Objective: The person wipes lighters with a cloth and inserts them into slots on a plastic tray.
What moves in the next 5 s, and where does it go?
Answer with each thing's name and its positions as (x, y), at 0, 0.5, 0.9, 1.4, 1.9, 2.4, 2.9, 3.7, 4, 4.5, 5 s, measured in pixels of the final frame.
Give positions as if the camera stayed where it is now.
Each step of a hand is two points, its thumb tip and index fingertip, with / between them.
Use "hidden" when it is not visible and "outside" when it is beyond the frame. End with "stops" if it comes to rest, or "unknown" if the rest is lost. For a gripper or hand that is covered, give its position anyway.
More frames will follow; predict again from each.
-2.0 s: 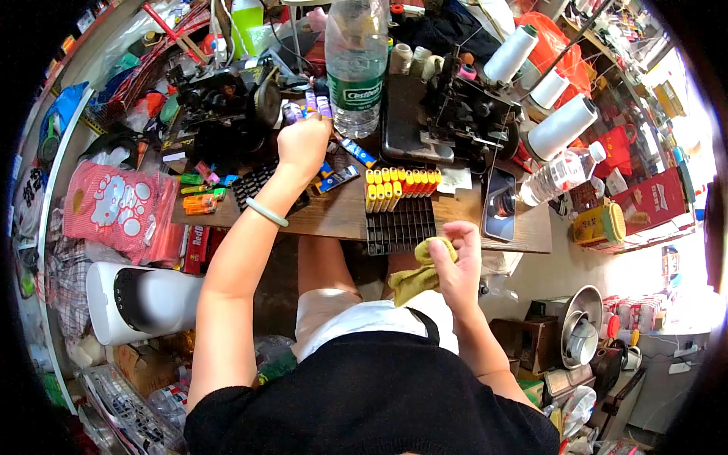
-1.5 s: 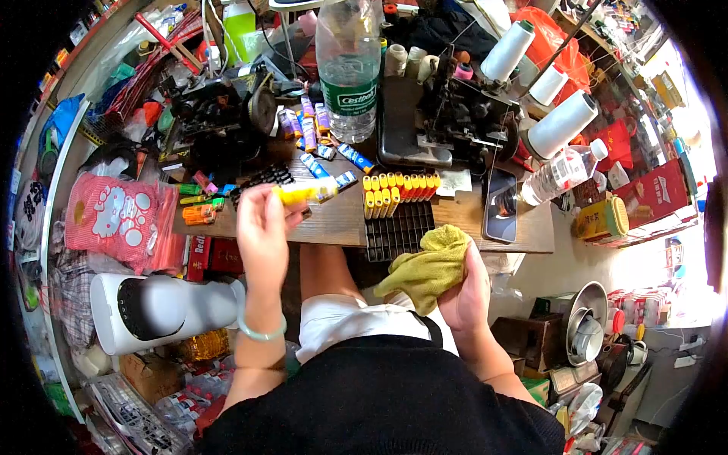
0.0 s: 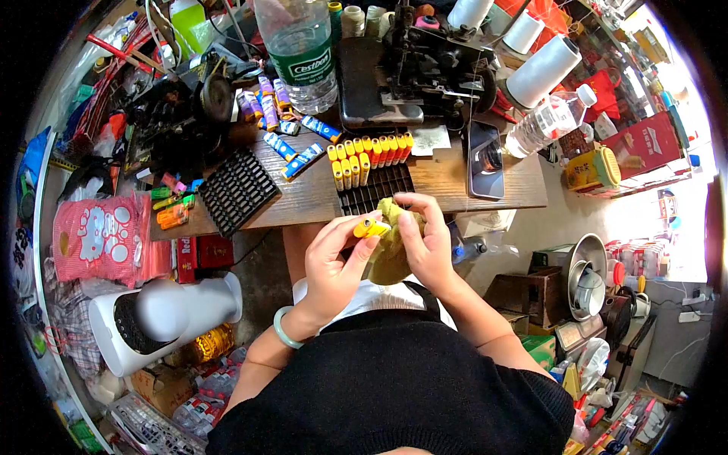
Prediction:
yellow-green cloth: (389, 250) (395, 241) (399, 245) (398, 245) (414, 245) (390, 217) (385, 230) (388, 237) (388, 238) (382, 235) (409, 229)
yellow lighter: (371, 229) (378, 216) (378, 212) (378, 210) (397, 198) (381, 165) (371, 163) stops
left hand: (375, 238)/(373, 215) (381, 225)/(371, 207) (377, 224)/(377, 200) (376, 220)/(368, 196) (376, 219)/(375, 201) (350, 210)/(323, 180) (352, 212)/(327, 181) (331, 183)/(333, 152) (360, 180)/(371, 157) (365, 176)/(366, 158) (288, 137)/(281, 125)
right hand: (400, 213)/(396, 210) (380, 233)/(385, 215) (386, 230)/(390, 212) (384, 229)/(389, 210) (390, 217)/(402, 211) (376, 175)/(393, 178) (372, 183)/(386, 183) (381, 188)/(383, 185) (379, 185)/(380, 180) (372, 183)/(379, 180) (416, 198)/(423, 182)

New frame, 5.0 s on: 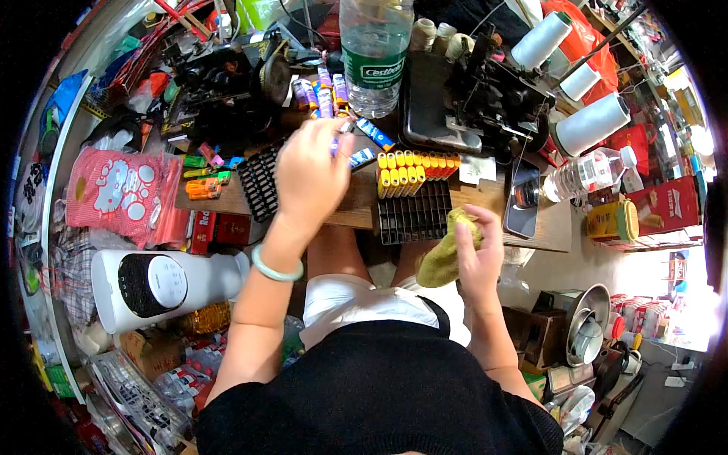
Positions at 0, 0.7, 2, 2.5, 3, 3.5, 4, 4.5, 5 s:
yellow-green cloth: (446, 253) (449, 267) (442, 280) (418, 301) (416, 329) (413, 310) (410, 339) (427, 325) (440, 305)
purple lighter with yellow base: hidden (326, 102) (391, 269) (409, 312) (417, 307) (405, 299) (421, 314) (417, 296) (422, 272)
left hand: (350, 138)/(344, 124) (338, 120)/(313, 112) (369, 268)/(368, 250) (406, 318)/(405, 303) (403, 309)/(403, 288) (403, 307)/(402, 289) (420, 324)/(424, 299) (409, 297)/(427, 285) (419, 282)/(425, 257)
right hand: (459, 224)/(468, 210) (467, 241)/(474, 234) (449, 290)/(470, 261) (417, 304)/(421, 296) (448, 286)/(421, 291) (409, 318)/(415, 299) (422, 329)/(402, 317) (443, 296)/(430, 302) (418, 294)/(425, 283)

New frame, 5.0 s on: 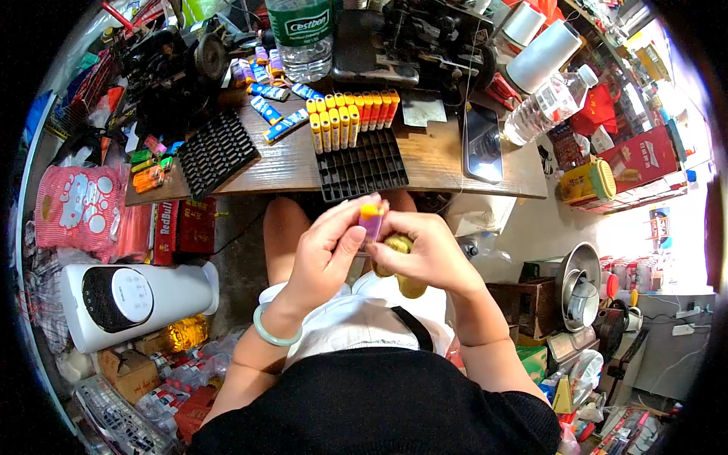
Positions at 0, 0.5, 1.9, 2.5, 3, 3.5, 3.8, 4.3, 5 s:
yellow-green cloth: (402, 262) (379, 180) (376, 191) (381, 196) (400, 236) (404, 248) (393, 246) (391, 265) (380, 253)
purple lighter with yellow base: (371, 222) (376, 118) (363, 126) stops
purple lighter with yellow base: hidden hidden hidden (217, 78) (234, 65) (245, 62) (296, 166) (373, 274) (362, 226)
left hand: (366, 230)/(372, 204) (344, 210)/(348, 186) (341, 209)/(347, 187) (311, 187)/(309, 157) (248, 79)/(249, 76) (248, 78)/(249, 76) (281, 169)/(278, 155) (371, 278)/(372, 257) (365, 240)/(357, 213)
right hand: (371, 250)/(380, 239) (369, 136)/(378, 138) (371, 144)/(380, 110) (380, 158)/(411, 140) (432, 198)/(437, 184) (438, 218)/(436, 204) (434, 248)/(418, 197) (378, 277)/(382, 239) (370, 251)/(378, 228)

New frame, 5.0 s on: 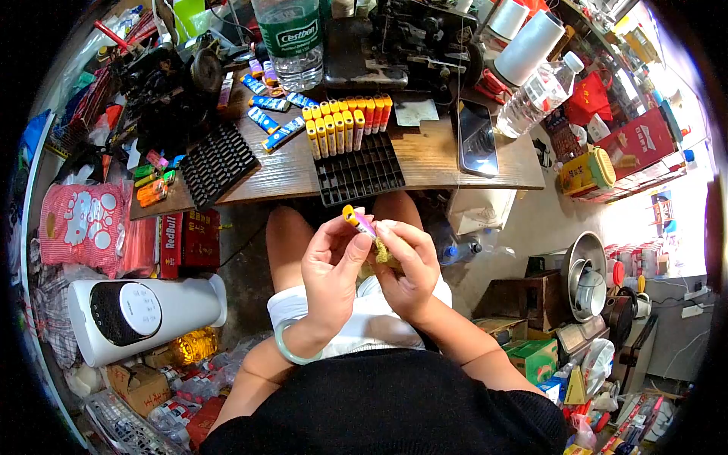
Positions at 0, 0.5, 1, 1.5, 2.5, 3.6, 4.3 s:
yellow-green cloth: (381, 250) (390, 241) (398, 236) (395, 205) (383, 203) (376, 198) (377, 194)
purple lighter with yellow base: (361, 223) (371, 243) (382, 237) (401, 129) (368, 129) stops
left hand: (365, 238)/(356, 213) (378, 260)/(376, 236) (385, 245)/(370, 225) (370, 219)/(365, 193) (367, 227)/(368, 219) (368, 225)/(367, 217) (341, 212)/(342, 195)
right hand: (371, 250)/(377, 226) (383, 255)/(382, 219) (370, 247)/(388, 231) (388, 140)/(402, 145) (370, 150)/(373, 138) (368, 146)/(358, 113) (369, 151)/(371, 117)

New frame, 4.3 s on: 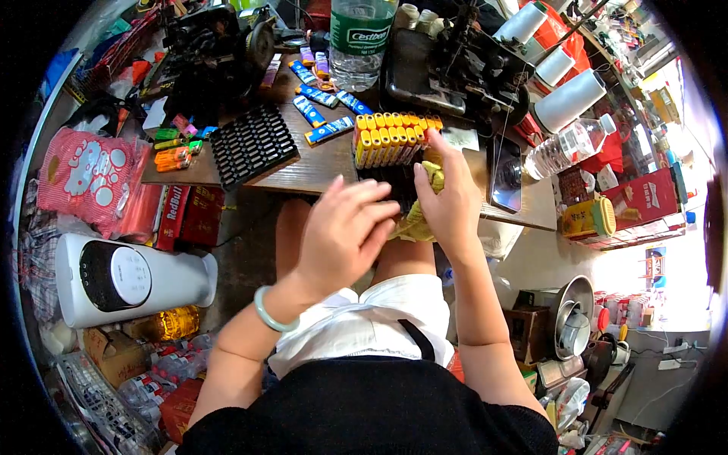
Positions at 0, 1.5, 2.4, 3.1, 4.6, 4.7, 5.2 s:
yellow-green cloth: (419, 210) (449, 251) (417, 295) (406, 310) (419, 212) stops
purple lighter with yellow base: (322, 65) (299, 67) (426, 297) (394, 271) (430, 140) stops
left hand: (385, 222)/(391, 206) (291, 72)/(282, 66) (409, 303)/(425, 286) (382, 260)/(391, 243) (381, 248)/(389, 208) stops
right hand: (418, 168)/(429, 137) (478, 243)/(488, 230) (438, 249)/(414, 275) (406, 271)/(402, 265) (422, 158)/(433, 157) (419, 161)/(432, 156) (429, 155)/(434, 132)

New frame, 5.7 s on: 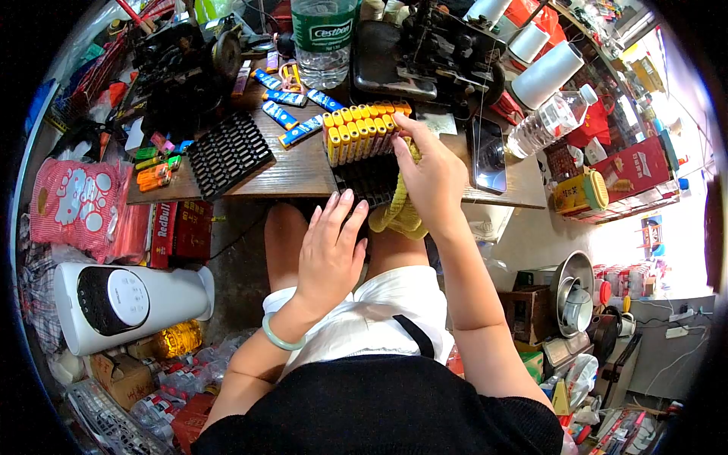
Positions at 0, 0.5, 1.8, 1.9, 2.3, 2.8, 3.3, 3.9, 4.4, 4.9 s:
yellow-green cloth: (399, 207) (405, 208) (406, 230) (403, 233) (397, 219) (408, 221) (416, 234) (405, 218) (403, 259) (438, 253)
purple lighter with yellow base: (241, 78) (241, 78) (241, 78) (241, 72) (238, 71) (241, 70) (255, 56) (351, 162) (451, 290) (460, 281)
right hand: (398, 141)/(401, 114) (407, 160)/(419, 138) (391, 206)/(404, 193) (393, 202)/(403, 188) (393, 192)/(409, 172) (406, 198)/(425, 185) (435, 212)/(442, 207) (377, 276)/(389, 239) (409, 262)/(414, 260) (411, 278)/(419, 262)

